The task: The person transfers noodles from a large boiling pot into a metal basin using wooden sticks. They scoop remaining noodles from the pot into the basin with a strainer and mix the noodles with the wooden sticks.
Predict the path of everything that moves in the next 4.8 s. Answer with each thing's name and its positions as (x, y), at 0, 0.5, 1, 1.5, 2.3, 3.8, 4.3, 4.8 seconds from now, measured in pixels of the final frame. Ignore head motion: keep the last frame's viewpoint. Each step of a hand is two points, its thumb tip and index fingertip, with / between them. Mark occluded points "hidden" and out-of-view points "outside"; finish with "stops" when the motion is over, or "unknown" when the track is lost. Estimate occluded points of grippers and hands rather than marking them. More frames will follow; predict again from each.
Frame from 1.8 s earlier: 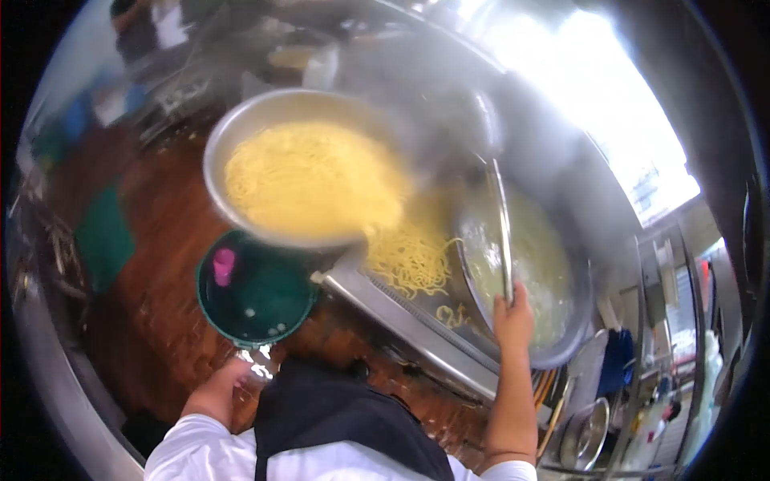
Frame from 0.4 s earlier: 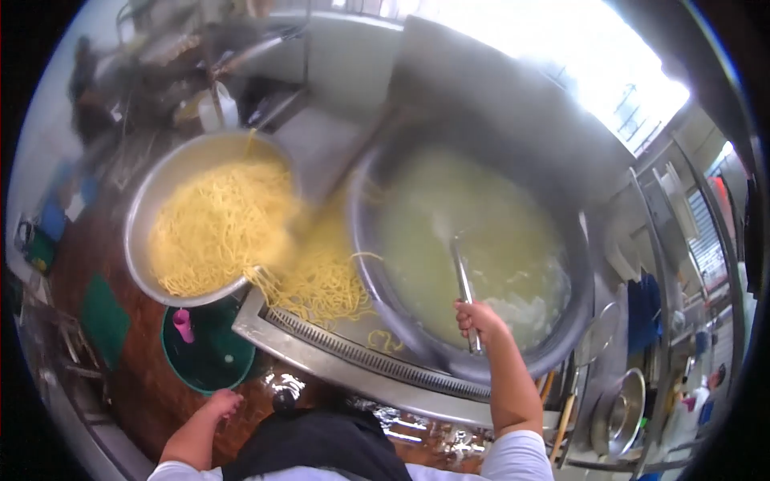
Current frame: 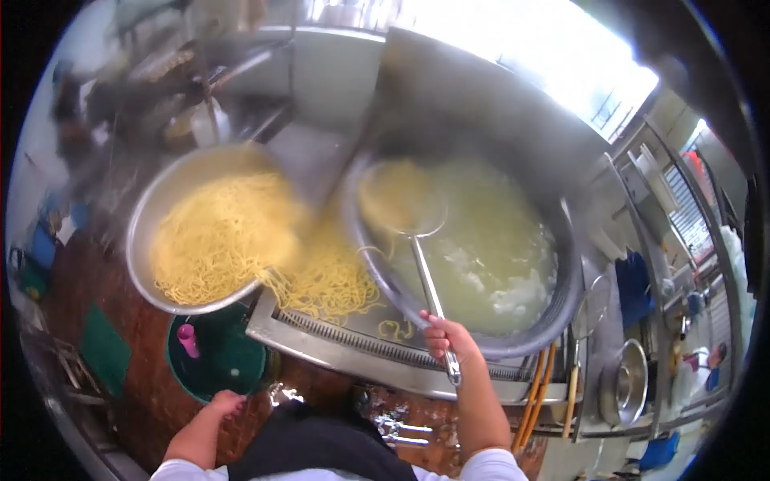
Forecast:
long-handled metal wire strainer: (415, 240) (345, 227) (458, 221) (543, 284) (422, 298) (568, 257) (466, 246) (409, 250)
left hand: (245, 397)/(243, 402) (236, 425)/(236, 431) (243, 399)/(242, 404) (265, 402)/(261, 410) (249, 406)/(244, 411) (249, 400)/(247, 409) (257, 419)/(254, 430) (244, 406)/(242, 415)
right hand: (434, 316)/(425, 314) (376, 340)/(376, 330) (476, 318)/(487, 313) (550, 345)/(557, 342) (448, 398)/(438, 394) (551, 314)/(557, 311) (469, 287)/(472, 289) (434, 322)/(429, 322)

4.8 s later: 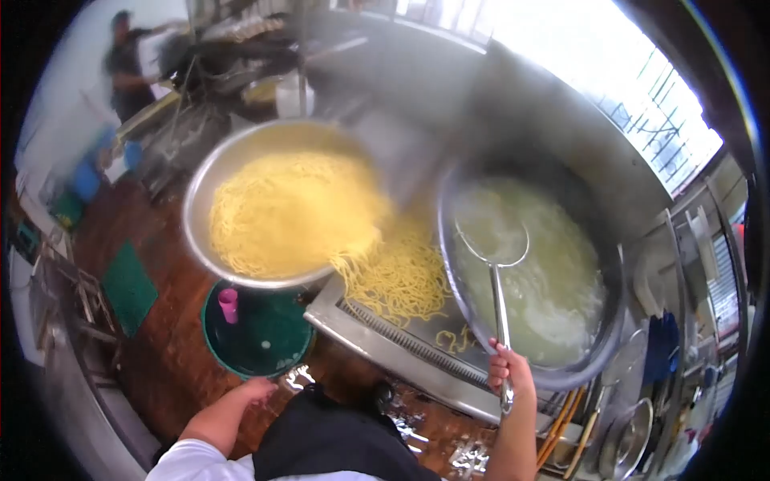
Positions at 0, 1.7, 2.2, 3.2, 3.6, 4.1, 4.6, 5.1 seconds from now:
long-handled metal wire strainer: (494, 269) (576, 291) (523, 247) (566, 252) (597, 307) (525, 278) (488, 273) (426, 198)
left hand: (276, 385)/(271, 393) (289, 391)/(286, 396) (267, 397)/(266, 402) (271, 379)/(269, 384) (268, 393)/(265, 400) (285, 395)/(284, 400) (268, 385)/(267, 390) (261, 398)/(261, 403)
right hand: (502, 343)/(496, 342) (557, 334)/(558, 335) (510, 268)/(512, 274) (541, 345)/(549, 341) (571, 353)/(574, 354) (515, 340)/(516, 338) (480, 365)/(475, 358) (445, 339)/(460, 330)

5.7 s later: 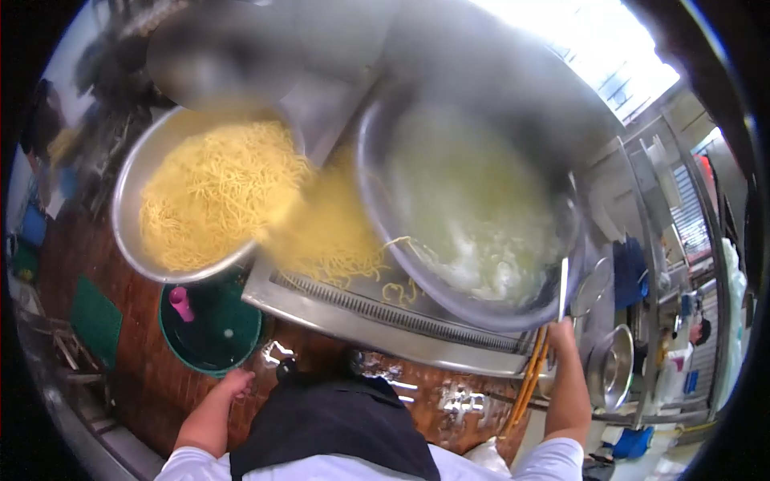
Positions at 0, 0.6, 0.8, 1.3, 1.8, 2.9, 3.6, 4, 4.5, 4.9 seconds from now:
long-handled metal wire strainer: (564, 261) (445, 247) (425, 239) (336, 154) (581, 245) (345, 191) (565, 212) (512, 212) (452, 191) (369, 170)
left hand: (252, 372)/(252, 379) (245, 375)/(245, 383) (239, 373)/(239, 382) (247, 385)/(244, 393) (355, 286)/(346, 264) (169, 213)/(162, 196) (251, 369)/(243, 366) (243, 392)/(243, 398) (242, 370)/(241, 374) (222, 379)/(220, 383)
right hand: (547, 320)/(554, 320) (465, 328)/(459, 327) (446, 339)/(437, 336) (390, 309)/(405, 293) (558, 316)/(566, 313) (379, 356)/(377, 345) (545, 290)/(553, 287) (502, 253)/(503, 256) (453, 260)/(453, 258) (379, 308)/(381, 297)

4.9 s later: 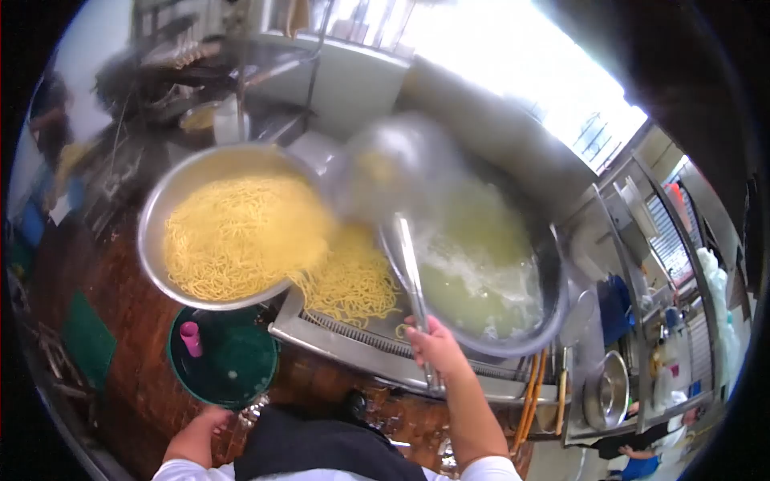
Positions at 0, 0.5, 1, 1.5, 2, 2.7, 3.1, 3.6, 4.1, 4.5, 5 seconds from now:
long-handled metal wire strainer: (401, 222) (502, 238) (513, 285) (449, 269) (402, 232) (565, 275) (505, 314) (438, 265) (363, 214) (555, 280) (475, 302)
left hand: (233, 412)/(230, 416) (245, 402)/(245, 407) (259, 412)/(259, 418) (247, 417)/(246, 423) (240, 408)/(240, 412) (247, 413)/(244, 418) (278, 399)/(276, 406) (242, 383)/(239, 389) (244, 378)/(242, 382) (251, 381)/(249, 384) (250, 399)/(248, 403)
right hand: (409, 328)/(408, 321) (497, 319)/(504, 316) (506, 323)/(507, 327) (462, 323)/(458, 325) (412, 344)/(409, 341) (553, 332)/(559, 332) (502, 353)/(506, 356) (457, 349)/(453, 349) (416, 346)/(427, 337) (542, 336)/(548, 336) (476, 354)/(480, 354)

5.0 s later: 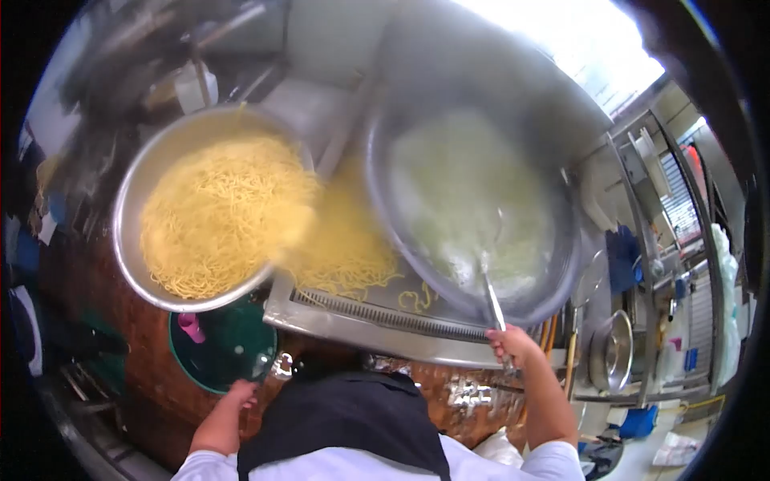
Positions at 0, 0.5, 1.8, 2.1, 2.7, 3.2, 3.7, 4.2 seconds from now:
long-handled metal wire strainer: (485, 267) (409, 223) (583, 313) (574, 315) stops
long wooden stick: (545, 337) (545, 337) (545, 337) (545, 337) (574, 363) (491, 374) (281, 382) (213, 360)
long wooden stick: (552, 338) (552, 338) (552, 338) (552, 338) (570, 361) (564, 392) (419, 473) (294, 433)
left hand: (257, 383)/(256, 387) (246, 359)/(246, 358) (474, 407)/(464, 398) (472, 407)/(460, 400) (529, 377)/(523, 376) (419, 400)/(408, 391) (211, 433)/(207, 419) (186, 428)/(181, 416)
right hand: (487, 332)/(492, 332) (405, 368)/(406, 359) (560, 363)/(549, 362) (549, 361)/(547, 365) (530, 373)/(531, 368) (498, 434)/(497, 439) (432, 463)/(432, 463) (343, 443)/(340, 450)

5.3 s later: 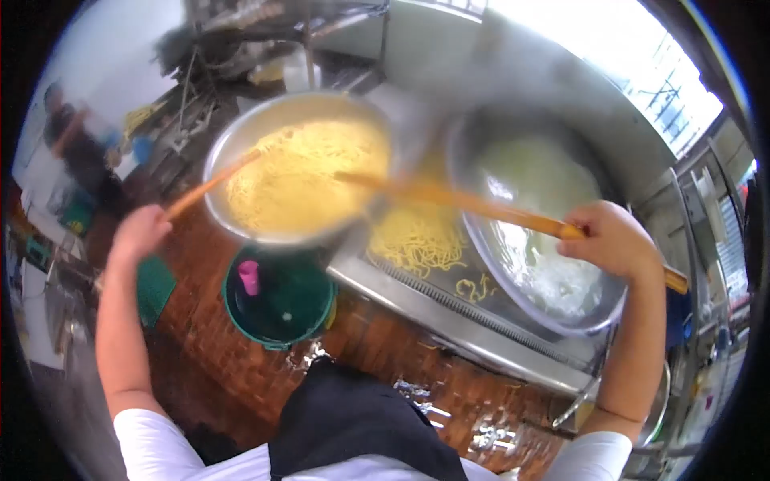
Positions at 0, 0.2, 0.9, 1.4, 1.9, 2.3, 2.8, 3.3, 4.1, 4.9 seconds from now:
long wooden stick: (192, 197) (167, 176) (185, 160) (179, 174) (242, 219) (254, 215) (283, 177) (234, 147) (496, 303) (559, 380)
long wooden stick: (517, 216) (534, 184) (422, 117) (416, 137) (488, 262) (406, 328) (399, 310) (420, 149) (574, 379) (561, 383)
left hand: (167, 225)/(160, 220) (130, 205)/(126, 200) (120, 205)/(119, 203) (122, 239)/(122, 235) (173, 317)/(173, 305) (165, 289)/(167, 276) (194, 279)/(204, 272) (195, 241)/(209, 228) (399, 387)/(401, 383) (559, 403)/(554, 391)
right hand: (564, 244)/(573, 236) (560, 210)/(565, 204) (433, 124)/(435, 117) (458, 146)/(456, 137) (507, 362)/(504, 362) (420, 378)/(421, 388) (415, 369)/(423, 367) (448, 187)/(457, 188) (563, 451)/(561, 453) (603, 397)/(599, 396)

